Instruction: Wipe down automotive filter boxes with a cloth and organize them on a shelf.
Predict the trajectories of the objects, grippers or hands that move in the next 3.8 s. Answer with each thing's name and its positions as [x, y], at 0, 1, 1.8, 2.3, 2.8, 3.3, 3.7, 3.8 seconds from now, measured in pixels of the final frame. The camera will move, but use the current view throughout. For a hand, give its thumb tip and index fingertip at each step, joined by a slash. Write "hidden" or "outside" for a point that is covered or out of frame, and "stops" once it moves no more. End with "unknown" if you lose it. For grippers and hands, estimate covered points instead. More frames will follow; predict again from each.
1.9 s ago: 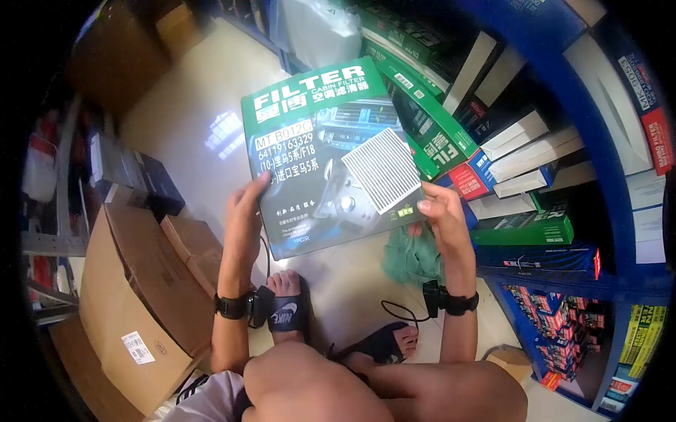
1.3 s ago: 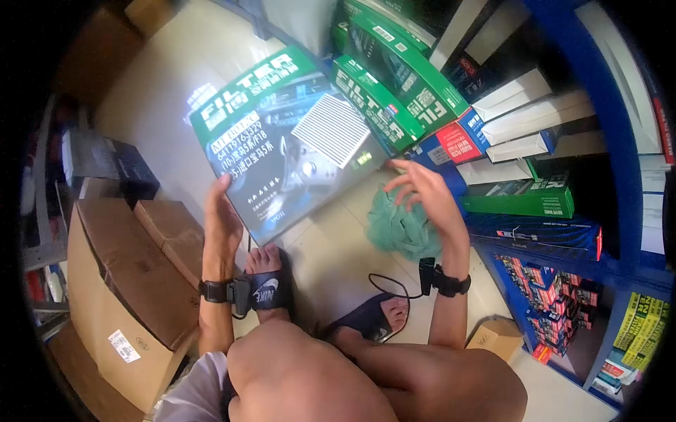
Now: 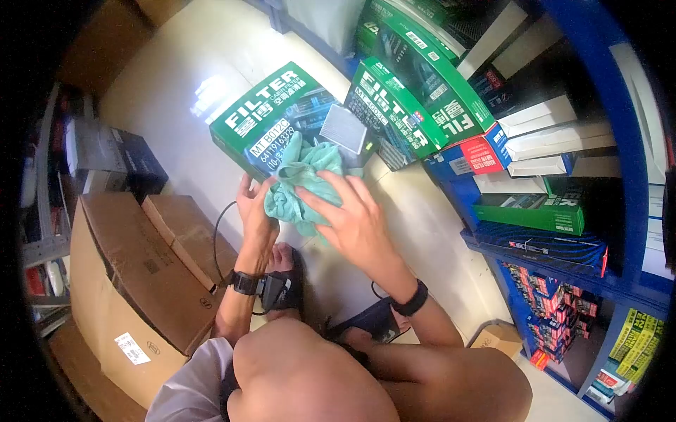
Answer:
green cabin filter box MT-8012C: [290, 132] [294, 168] [304, 165] [309, 171] [309, 162] [308, 163] [313, 164] [320, 162]
teal cloth: [304, 181] [327, 186] [348, 153] [325, 129] [336, 125] [339, 130] [351, 174] [365, 182]
left hand: [273, 173]/[261, 160] [288, 168]/[236, 134] [305, 158]/[265, 132] [309, 147]/[281, 106] [310, 149]/[283, 106] [309, 149]/[281, 109] [322, 145]/[291, 101] [337, 147]/[293, 99]
right hand: [324, 220]/[302, 189] [331, 202]/[328, 166] [349, 158]/[347, 135] [333, 147]/[324, 118] [344, 136]/[335, 116] [349, 145]/[340, 124] [355, 202]/[355, 166] [350, 231]/[367, 180]

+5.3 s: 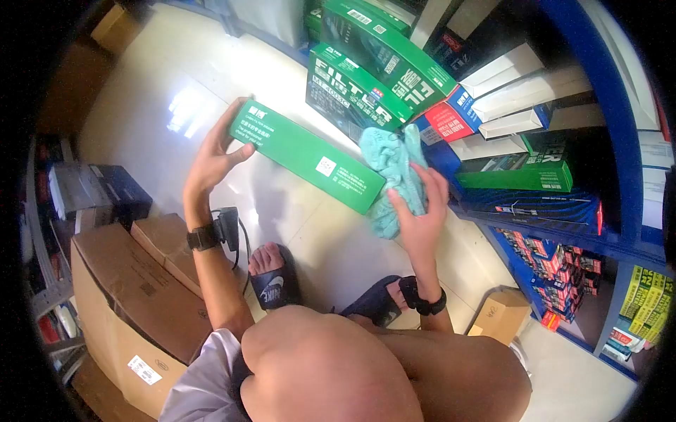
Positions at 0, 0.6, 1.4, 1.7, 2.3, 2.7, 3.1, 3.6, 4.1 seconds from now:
green cabin filter box MT-8012C: [306, 156] [333, 153] [336, 154] [365, 155] [332, 150] [338, 152] [342, 154] [348, 169] [351, 210]
teal cloth: [393, 174] [408, 166] [332, 150] [304, 146] [367, 145] [351, 144] [404, 153] [424, 168] [407, 183]
left hand: [259, 145]/[245, 94] [293, 163]/[271, 110] [292, 160]/[275, 121] [285, 156]/[276, 126] [295, 167]/[283, 123] [295, 166]/[283, 123] [292, 170]/[277, 119] [300, 177]/[286, 132] [311, 168]/[300, 162]
right hand: [386, 194]/[410, 163] [403, 204]/[421, 161] [302, 179]/[299, 146] [286, 176]/[275, 145] [350, 177]/[348, 149] [340, 181]/[341, 156] [393, 193]/[397, 162] [412, 199]/[423, 173] [392, 216]/[403, 191]

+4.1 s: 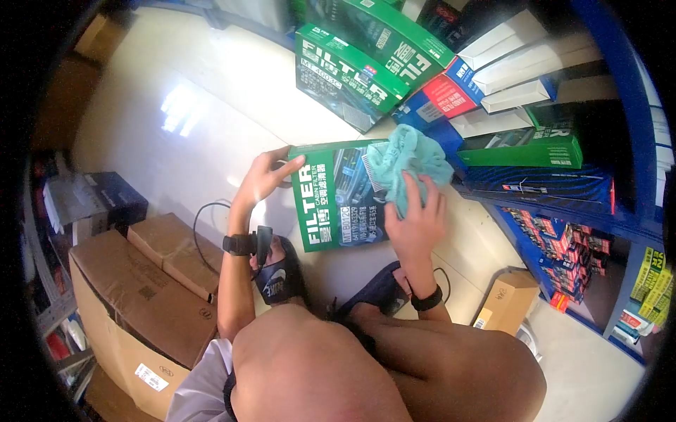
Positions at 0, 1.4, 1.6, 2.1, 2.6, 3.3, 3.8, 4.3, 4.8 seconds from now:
teal cloth: [408, 164] [392, 156] [389, 157] [403, 173] [354, 206] [356, 215] [404, 208] [413, 202] [415, 204]
left hand: [305, 154]/[294, 149] [304, 160]/[303, 151] [308, 161]/[309, 149] [310, 163]/[309, 152] [307, 163]/[309, 154] [312, 164]/[310, 154] [310, 165]/[308, 156] [320, 169]/[304, 157] [325, 163]/[309, 154]
right hand: [394, 200]/[404, 173] [387, 173]/[393, 151] [388, 176]/[395, 154] [399, 200]/[403, 175] [339, 239]/[329, 221] [346, 246]/[336, 234] [400, 241]/[393, 224] [416, 231]/[414, 212] [417, 230]/[415, 211]

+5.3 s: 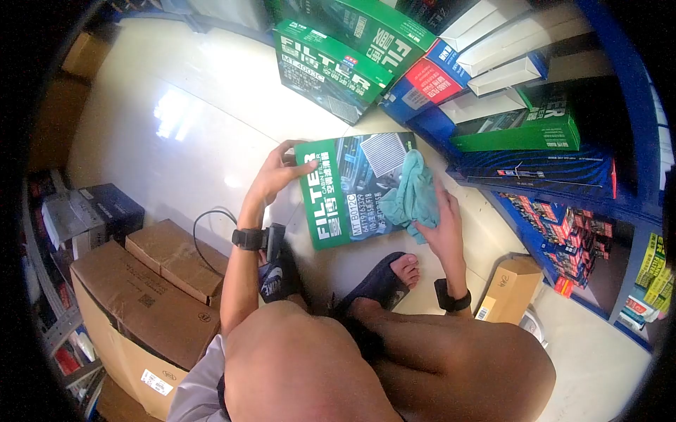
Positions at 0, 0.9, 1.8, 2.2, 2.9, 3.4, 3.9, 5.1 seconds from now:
green cabin filter box MT-8012C: [359, 190] [350, 204] [335, 194] [350, 196] [413, 167] [409, 171] [413, 154] [411, 156]
teal cloth: [410, 196] [403, 177] [401, 203] [419, 202] [481, 176] [510, 174] [474, 177] [456, 172]
left hand: [317, 161]/[305, 142] [305, 175]/[299, 158] [292, 157]/[285, 150] [313, 143]/[299, 152] [379, 152]/[365, 110] [371, 181]/[369, 109] [364, 170]/[358, 106] [362, 171]/[362, 112]
right hand: [418, 217]/[431, 182] [402, 186]/[408, 165] [416, 225]/[419, 183] [435, 230]/[436, 184] [484, 205]/[498, 171] [507, 216]/[536, 180] [466, 217]/[478, 168] [462, 221]/[477, 165]

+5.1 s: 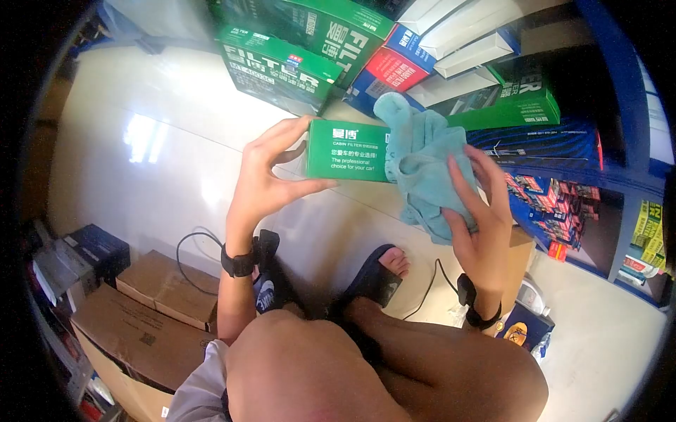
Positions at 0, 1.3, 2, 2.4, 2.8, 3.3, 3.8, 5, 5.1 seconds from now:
green cabin filter box MT-8012C: [378, 152] [362, 156] [365, 154] [372, 157] [371, 157] [373, 157] [358, 156] [348, 148] [345, 147]
teal cloth: [428, 167] [434, 156] [417, 154] [464, 190] [423, 207] [419, 215] stops
left hand: [328, 176]/[318, 114] [324, 175]/[317, 117] [326, 177]/[317, 119] [325, 180]/[318, 121] [324, 178]/[317, 120] [322, 181]/[314, 121] [302, 178]/[289, 113] [283, 168]/[272, 117] [282, 165]/[271, 117]
right hand: [441, 214]/[450, 154] [446, 194]/[453, 163] [424, 200]/[432, 164] [468, 228]/[487, 193] [431, 220]/[440, 199] [414, 201]/[452, 144] [399, 196]/[421, 157] [385, 185]/[412, 149] [386, 185]/[407, 148]

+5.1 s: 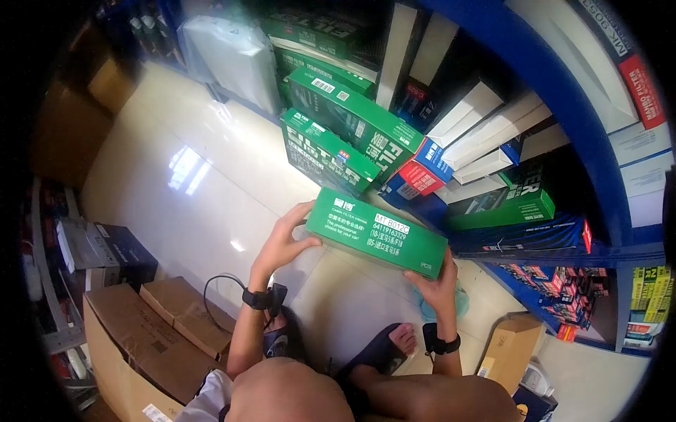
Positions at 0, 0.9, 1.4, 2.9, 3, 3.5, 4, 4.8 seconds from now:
green cabin filter box MT-8012C: [376, 233] [384, 213] [374, 209] stops
green cabin filter box MT-2012B: [314, 28] [314, 28] [314, 28] [319, 38] [317, 34] [302, 69] [301, 114] [236, 166]
left hand: [323, 241]/[320, 198] [322, 212]/[320, 198] [298, 154]/[302, 153] [266, 23]/[258, 18] [261, 17]/[249, 18] [213, 67]/[221, 68] [221, 156]/[230, 149] [205, 244]/[205, 216]
right hand: [406, 270]/[428, 241] [411, 249]/[438, 220] [425, 253]/[467, 207] [344, 57]/[355, 58] [344, 48]/[348, 53] [357, 72]/[372, 73] [389, 158]/[401, 142] [412, 255]/[409, 242]

